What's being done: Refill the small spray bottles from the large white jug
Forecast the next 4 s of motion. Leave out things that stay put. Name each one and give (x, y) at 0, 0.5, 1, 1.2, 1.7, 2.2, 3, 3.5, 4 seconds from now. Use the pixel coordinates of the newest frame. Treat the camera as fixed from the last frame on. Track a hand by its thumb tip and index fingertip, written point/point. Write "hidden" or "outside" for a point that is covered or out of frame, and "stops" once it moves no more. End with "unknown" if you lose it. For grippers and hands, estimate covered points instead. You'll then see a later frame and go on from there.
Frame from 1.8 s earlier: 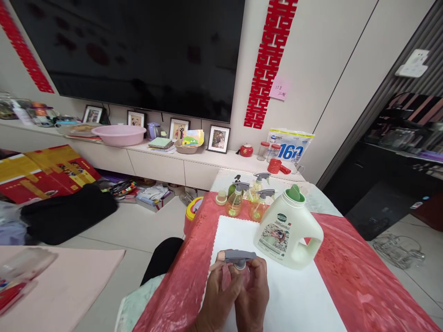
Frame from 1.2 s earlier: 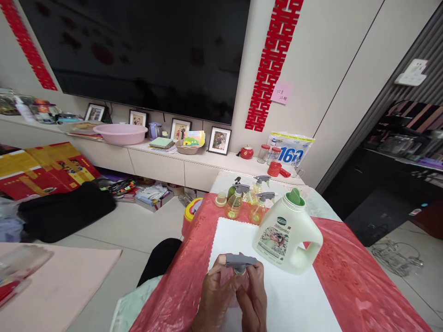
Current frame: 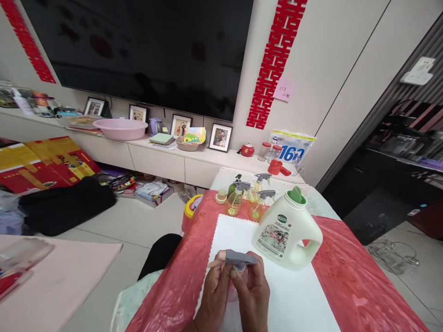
pink spray bottle with grey trigger: (235, 275) (234, 275) (233, 273) (233, 274) (241, 279) (253, 288) (341, 245) (332, 230) (324, 219)
left hand: (233, 262)/(237, 257) (233, 258)/(240, 260) (232, 256)/(241, 256) (229, 259)/(238, 263) (246, 321)/(238, 257) (262, 329)/(243, 267) (229, 260)/(228, 246) stops
right hand: (234, 268)/(240, 259) (242, 268)/(237, 258) (239, 267)/(239, 260) (240, 267)/(239, 258) (259, 266)/(255, 257) (246, 300)/(266, 266) (333, 246)/(346, 238) unknown

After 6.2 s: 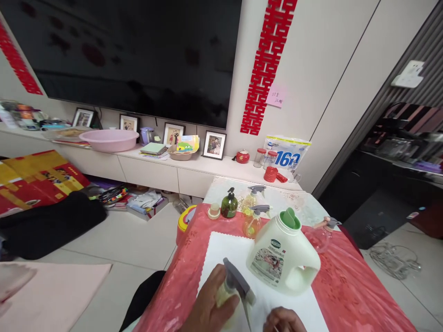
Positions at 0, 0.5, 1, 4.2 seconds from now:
yellow-green spray bottle: (226, 300) hidden hidden (231, 311)
grey and pale green spray head: (237, 279) (242, 296) (239, 293) outside

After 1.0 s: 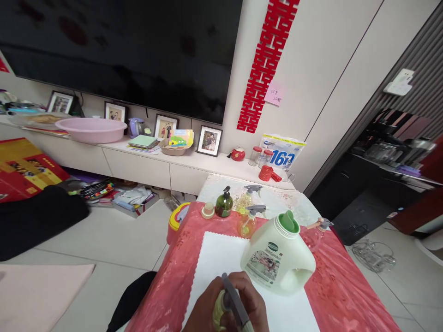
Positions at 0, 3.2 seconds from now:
grey and pale green spray head: (236, 301) outside
right hand: (229, 317)/(225, 293) outside

